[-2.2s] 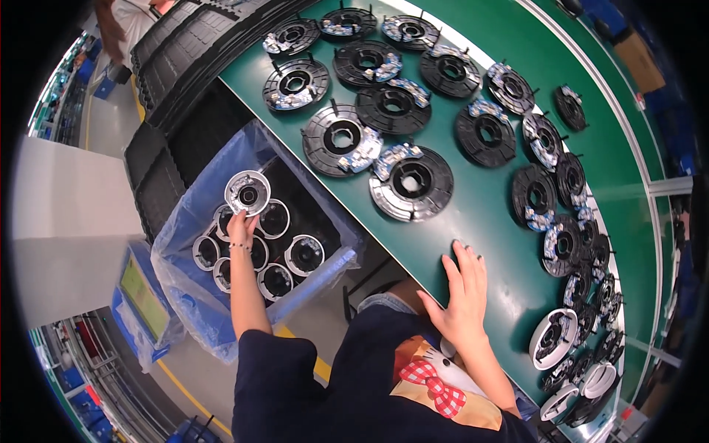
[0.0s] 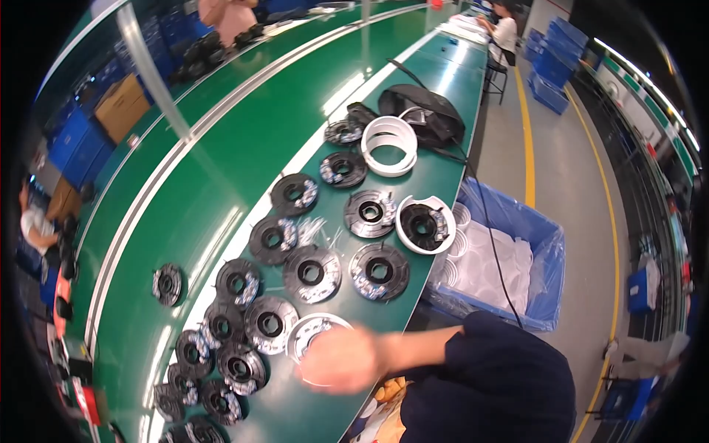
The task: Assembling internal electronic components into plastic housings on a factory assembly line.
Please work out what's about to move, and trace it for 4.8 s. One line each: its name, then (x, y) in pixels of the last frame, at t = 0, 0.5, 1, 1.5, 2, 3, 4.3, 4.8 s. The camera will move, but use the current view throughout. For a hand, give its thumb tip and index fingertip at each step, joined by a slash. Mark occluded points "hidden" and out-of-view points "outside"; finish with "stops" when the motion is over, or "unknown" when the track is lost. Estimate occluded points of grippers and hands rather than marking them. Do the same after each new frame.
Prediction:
black disc with circuit board: (168, 284) (173, 278) (177, 267) (195, 349) outside (299, 417) (303, 418) (307, 437)
white plastic ring housing: (389, 140) (391, 142) (393, 130) (362, 361) (322, 419) (291, 417) (302, 422) (308, 439)
left hand: (125, 430)/(112, 419) (164, 279)/(145, 278) (169, 260)/(165, 261) (187, 382)/(162, 345) outside (257, 434)/(264, 406) (262, 436)/(267, 412) outside/(264, 409)
right hand: (330, 381)/(319, 377) (391, 132)/(386, 118) (401, 110)/(399, 102) (349, 316)/(328, 311) (339, 412)/(295, 378) outside/(239, 394) outside/(248, 407) outside/(258, 430)

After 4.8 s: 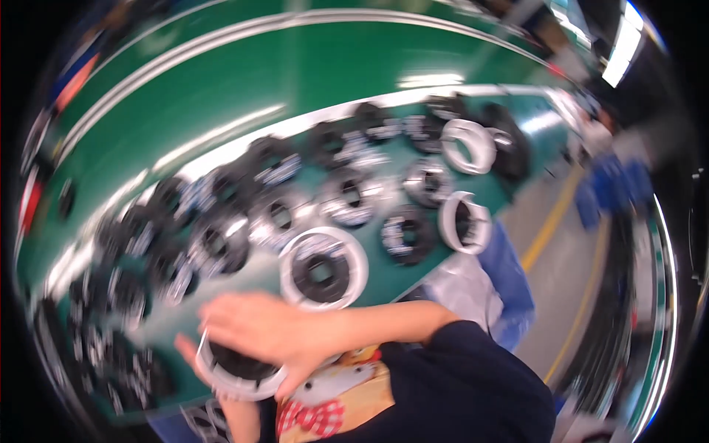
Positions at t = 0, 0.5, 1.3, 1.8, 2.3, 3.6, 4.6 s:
black disc with circuit board: (241, 357) (236, 336) (241, 397) (255, 412) (224, 441) (221, 420) (192, 391)
white plastic ring housing: (243, 360) (237, 337) (241, 396) (253, 410) outside (221, 420) (194, 393)
left hand: (181, 336)/(217, 304) (197, 342)/(222, 302) (209, 385)/(231, 360) (221, 390)/(237, 374) outside/(203, 442) (230, 433)/(229, 428) (196, 418)/(170, 377)
right hand: (283, 389)/(208, 325) (259, 376)/(221, 304) (268, 394)/(244, 399) (271, 401)/(252, 406) (268, 398)/(236, 394) (262, 394)/(240, 386) (232, 420)/(165, 376)

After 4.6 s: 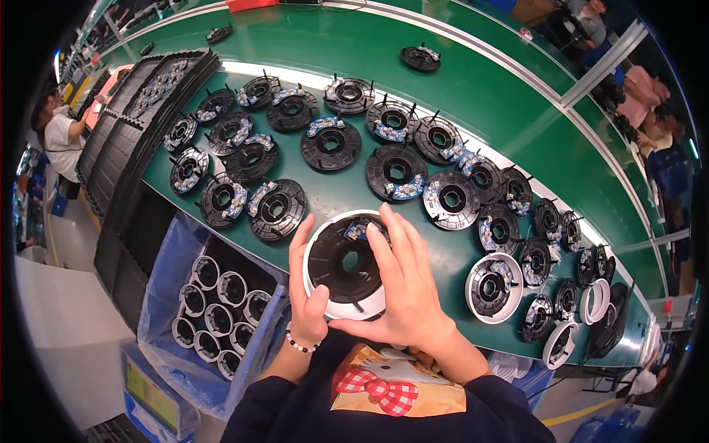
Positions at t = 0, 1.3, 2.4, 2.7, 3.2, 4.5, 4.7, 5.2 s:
black disc with circuit board: (349, 262) (311, 229) (275, 255) (218, 287) (271, 283) (274, 286) (269, 289) (267, 287)
white plastic ring housing: (349, 266) (308, 230) (273, 256) (217, 286) (271, 283) (274, 286) (269, 289) (267, 287)
left hand: (322, 284)/(318, 230) (270, 228)/(290, 195) (229, 264)/(243, 228) (204, 299)/(201, 284) (263, 287)/(263, 277) (266, 288)/(259, 290) (264, 301)/(252, 289) (268, 300)/(253, 289)
right hand: (340, 317)/(370, 228) (376, 87)/outside (321, 314)/(336, 251) (333, 307)/(328, 261) (343, 301)/(336, 256) (342, 306)/(335, 262) (336, 308)/(329, 264) (329, 308)/(326, 265)

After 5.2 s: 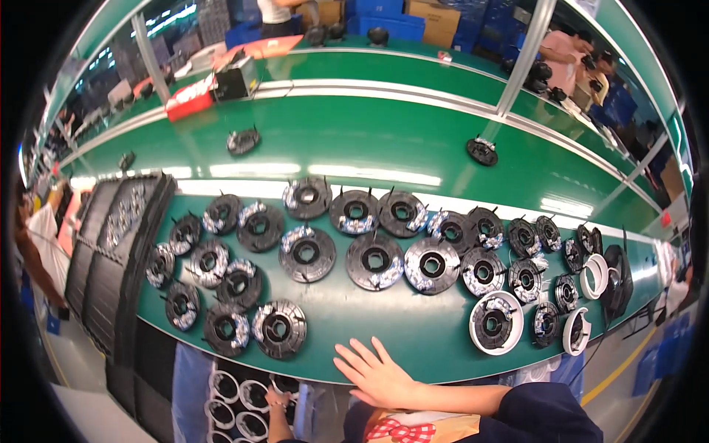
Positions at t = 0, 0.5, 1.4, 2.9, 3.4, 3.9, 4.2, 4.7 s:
black disc with circuit board: (481, 151) (481, 151) (481, 151) (513, 171) (536, 181) (575, 204) (603, 224) (606, 241)
stack of printed cardboard sheets: hidden outside outside (367, 91) (334, 108) (328, 120) (345, 92) (344, 57)
left hand: (289, 396)/(271, 390) (193, 377)/(194, 374) (253, 66)/(249, 91) (273, 216)/(285, 151) (285, 202)/(297, 152) (281, 183)/(291, 165) (260, 134)/(274, 116) (251, 54)/(256, 47)
right hand: (353, 393)/(337, 360) (399, 409)/(390, 389) (592, 293)/(605, 269) (520, 176)/(517, 173) (551, 198)/(543, 180) (585, 218)/(583, 201) (610, 243)/(611, 226) (613, 264)/(615, 248)

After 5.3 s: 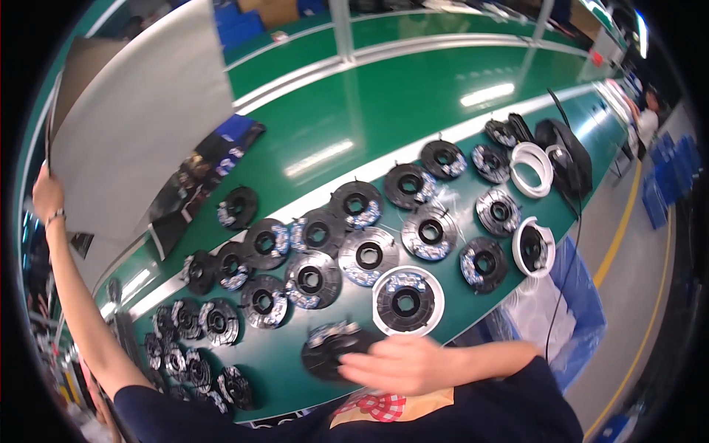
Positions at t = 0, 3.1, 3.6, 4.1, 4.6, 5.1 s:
black disc with circuit board: (338, 351) (245, 362) stops
stack of printed cardboard sheets: (138, 127) (170, 78) (204, 141) (213, 142) (208, 147) (221, 147)
black and blue printed sheet: (205, 183) (227, 158) (211, 189) (197, 223) (189, 237) (229, 222)
right hand: (377, 376)/(351, 364) (264, 129)/(270, 128) (243, 120)/(220, 123) (253, 140)/(249, 143) (238, 158)/(238, 156) (251, 149)/(257, 151)

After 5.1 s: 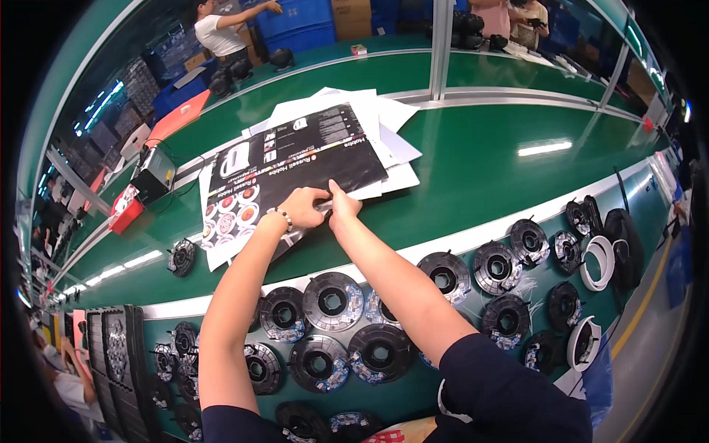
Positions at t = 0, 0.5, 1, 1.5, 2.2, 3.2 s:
stack of printed cardboard sheets: (299, 166) (307, 136) (362, 17) outside hidden (632, 229)
left hand: (316, 215)/(330, 194) (274, 187)/(290, 157) (246, 194)/(263, 146) (257, 206)/(266, 133) (294, 287)/(297, 211) (281, 222)/(289, 166)
right hand: (331, 177)/(336, 180) (316, 143)/(318, 144) outside unknown

